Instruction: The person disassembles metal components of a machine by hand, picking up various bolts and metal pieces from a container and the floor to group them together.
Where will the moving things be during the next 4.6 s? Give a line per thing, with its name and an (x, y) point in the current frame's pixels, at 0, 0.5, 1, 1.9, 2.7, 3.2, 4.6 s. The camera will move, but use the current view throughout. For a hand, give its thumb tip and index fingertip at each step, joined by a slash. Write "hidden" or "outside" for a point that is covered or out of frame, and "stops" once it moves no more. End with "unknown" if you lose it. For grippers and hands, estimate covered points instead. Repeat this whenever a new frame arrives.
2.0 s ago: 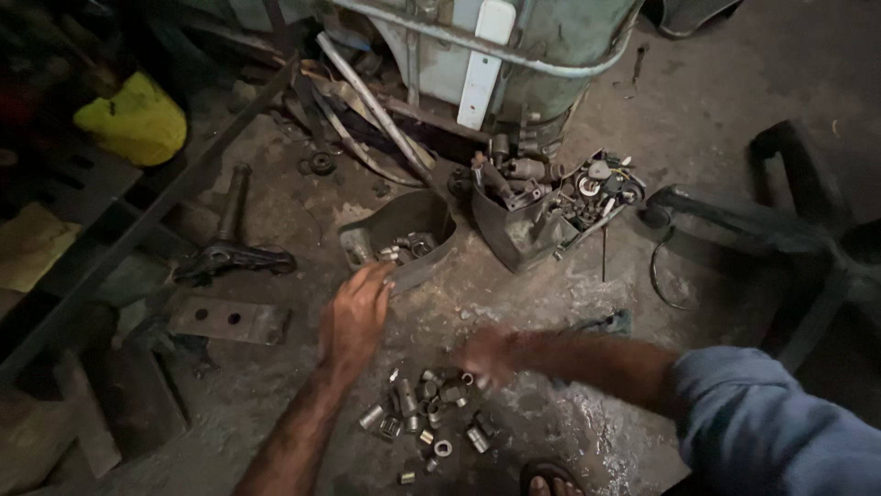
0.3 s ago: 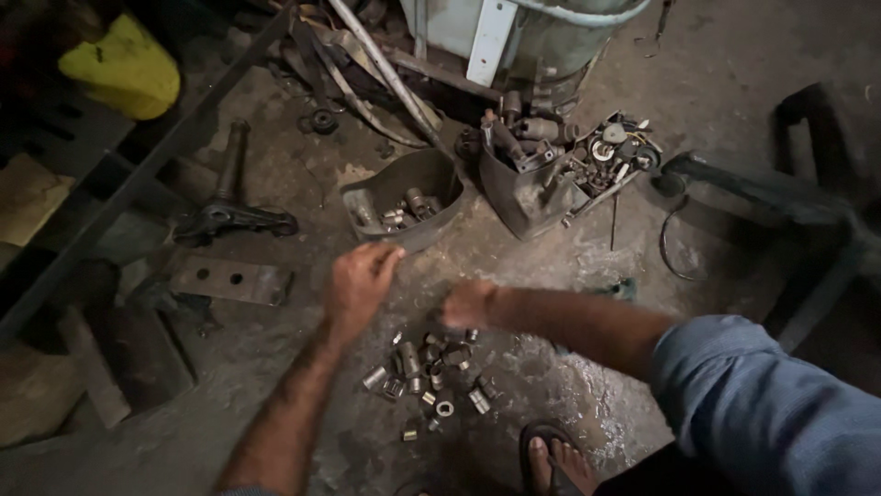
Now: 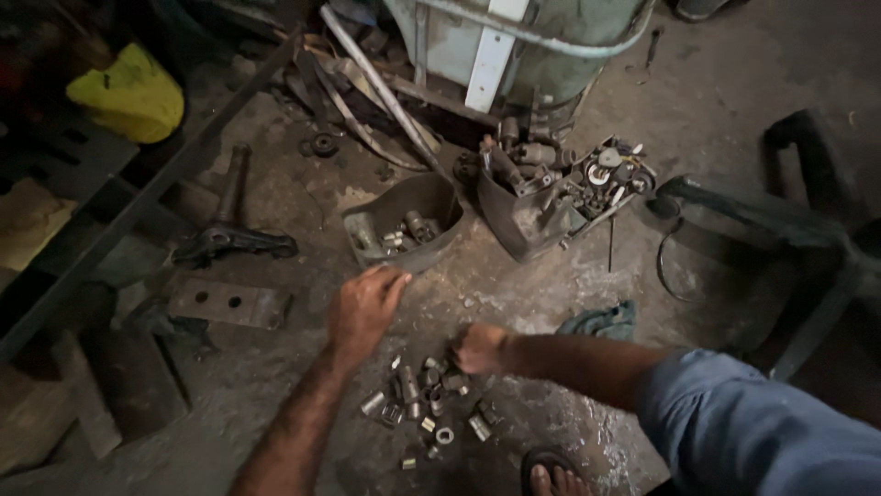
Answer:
small steel socket: (449, 333) (396, 278) (416, 234) hidden hidden hidden hidden
left hand: (406, 280)/(400, 274) (382, 260)/(380, 247) (379, 267)/(366, 240) (394, 288)/(392, 275) (369, 281)/(371, 262) (367, 269)/(362, 252) (368, 265)/(362, 243)
right hand: (474, 362)/(469, 355) (404, 294)/(388, 262) (407, 247)/(408, 227) (414, 348)/(393, 341) (413, 349)/(408, 337) (419, 245)/(418, 226) (378, 417)/(376, 408)

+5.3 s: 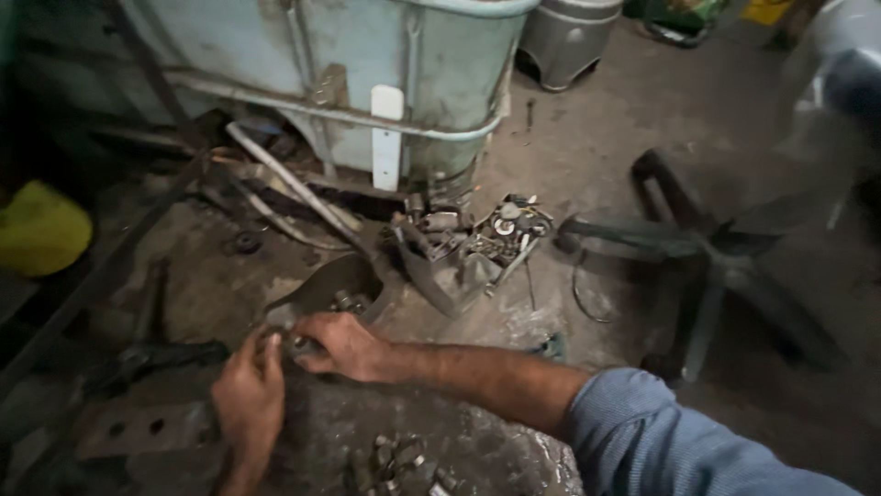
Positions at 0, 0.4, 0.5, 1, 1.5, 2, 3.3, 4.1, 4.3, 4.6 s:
silver cylindrical socket: (299, 343) (317, 305) (321, 303) hidden hidden hidden hidden hidden hidden hidden
long grey metal socket: (384, 456) (384, 456) (384, 456) (384, 456) (347, 473) hidden (304, 321) hidden hidden hidden
left hand: (273, 336)/(264, 324) (287, 347)/(276, 322) (288, 349)/(275, 325) (295, 349)/(288, 337) (304, 353)/(299, 340) (296, 355)/(289, 335) (290, 329)/(275, 318) (309, 371)/(297, 377) stops
right hand: (302, 363)/(295, 336) (303, 323)/(316, 301) (307, 321)/(320, 299) (334, 355)/(333, 342) (367, 483)/(339, 443) (352, 466)/(337, 449) (334, 320)/(314, 303) (390, 457)/(372, 438) (390, 452)/(391, 445) (387, 454)/(382, 444)

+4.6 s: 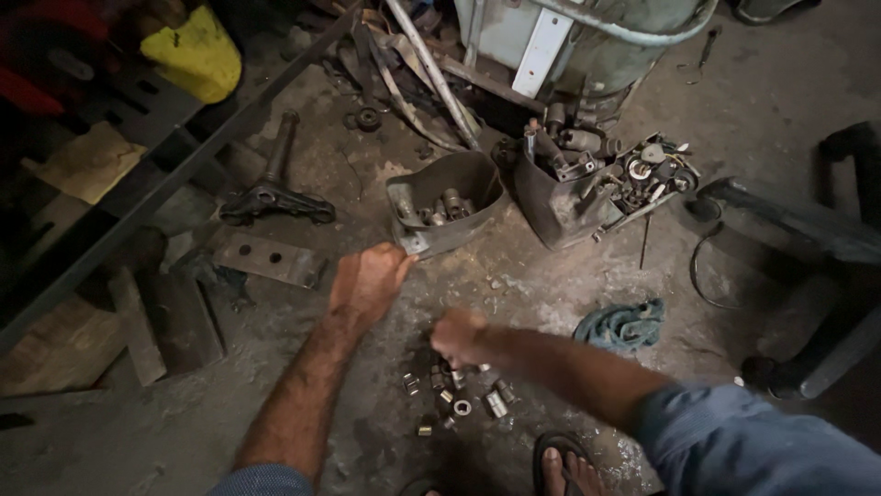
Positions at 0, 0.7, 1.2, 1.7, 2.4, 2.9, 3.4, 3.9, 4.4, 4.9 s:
left hand: (414, 259)/(400, 260) (404, 225)/(392, 206) (400, 223)/(389, 199) (399, 224)/(389, 202) (395, 223)/(383, 204) (390, 215)/(382, 214) (432, 246)/(422, 237) (414, 205)/(403, 187) (417, 212)/(412, 193) (410, 218)/(387, 230)
right hand: (452, 358)/(449, 348) (449, 219)/(457, 192) (441, 240)/(445, 227) (471, 368)/(460, 355) (437, 196)/(447, 182) (448, 254)/(457, 246) (458, 341)/(445, 322) (420, 292)/(419, 259) (440, 214)/(438, 198) (429, 260)/(428, 245)

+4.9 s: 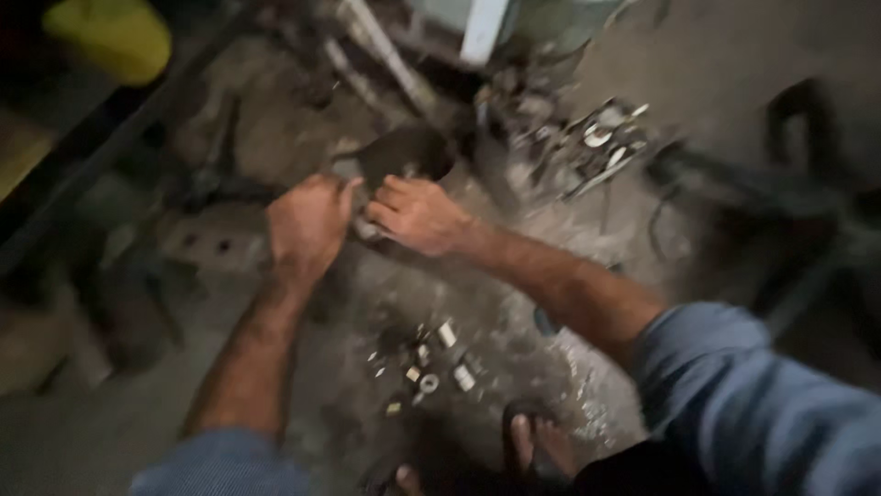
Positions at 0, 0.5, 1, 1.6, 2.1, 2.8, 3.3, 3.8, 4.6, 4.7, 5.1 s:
shiny chrome socket: (446, 335) (446, 335) (446, 335) (446, 335) (446, 335) (446, 335) (412, 263) (368, 170) hidden hidden hidden
left hand: (357, 187)/(335, 201) (356, 281)/(356, 281) (331, 177)/(325, 186) (344, 175)/(337, 166) (371, 225)/(363, 224) (379, 236)/(374, 224) (385, 236)/(379, 220) (351, 174)/(336, 154) (372, 214)/(370, 206) (375, 224)/(374, 216) (372, 223)/(371, 214)
right hand: (380, 230)/(378, 214) (394, 362)/(378, 335) (370, 247)/(366, 227) (384, 176)/(387, 158) (438, 320)/(417, 300) (460, 330)/(429, 289) (449, 330)/(437, 312) (371, 193)/(380, 155) (405, 304)/(401, 290) (417, 329)/(405, 319) (421, 349)/(414, 341)

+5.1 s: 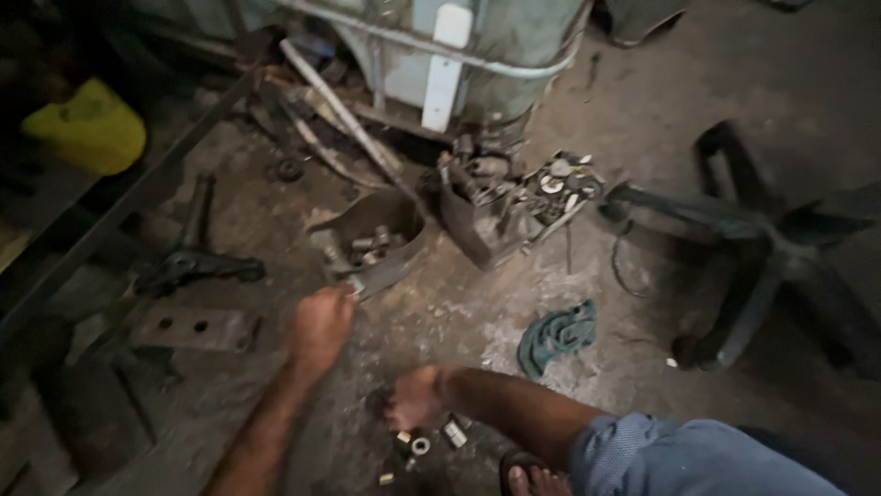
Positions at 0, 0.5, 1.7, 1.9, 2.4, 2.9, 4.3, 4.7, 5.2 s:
wide ring-topped socket: (420, 445) (420, 445) (420, 445) (420, 445) (420, 445) hidden (369, 248) hidden hidden
left hand: (350, 297)/(348, 288) (332, 276)/(328, 269) (365, 294)/(353, 268) (348, 272)/(337, 250) (338, 278)/(330, 253) (353, 300)/(354, 280) (335, 268)/(326, 244) (329, 269)/(322, 258) (341, 279)/(339, 269)
right hand: (407, 420)/(400, 413) (349, 319)/(343, 278) (423, 408)/(400, 390) (368, 330)/(362, 301) (353, 262)/(366, 245) (430, 474)/(400, 464) (351, 246)/(357, 238) (365, 274)/(363, 262) (385, 380)/(360, 372)

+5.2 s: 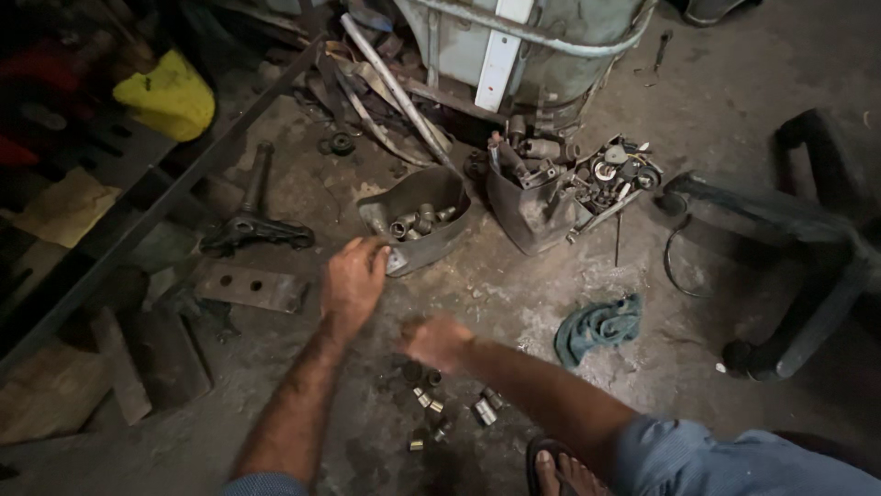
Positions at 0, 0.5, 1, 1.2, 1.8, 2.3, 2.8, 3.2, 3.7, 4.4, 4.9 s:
dark round metal piece: (412, 372) (401, 308) (387, 226) (400, 224) hidden hidden hidden hidden hidden hidden hidden
dark steel socket: (432, 376) (432, 376) (432, 376) (432, 376) (432, 376) (424, 368) (413, 211) hidden hidden hidden hidden
slim chrome socket piece: (423, 397) (423, 397) (423, 397) (423, 397) (423, 397) (423, 397) (423, 397) (423, 397) (418, 338) (410, 232) (427, 228)
left hand: (386, 250)/(384, 240) (384, 254)/(383, 242) (364, 219)/(360, 211) (366, 225)/(363, 214) (395, 279)/(396, 273) (407, 284)/(407, 277) (386, 227)/(380, 215) (380, 230)/(373, 218) (389, 237)/(388, 227) (377, 225)/(373, 212) (393, 235)/(384, 221)
right hand: (419, 352)/(396, 342) (418, 382)/(405, 370) (383, 239)/(389, 219) (397, 231)/(401, 216) (449, 305)/(438, 291) (446, 378)/(432, 372) (410, 229)/(414, 204) (422, 255)/(418, 241) (430, 408)/(417, 376) (405, 250)/(407, 231) (439, 234)/(429, 207)

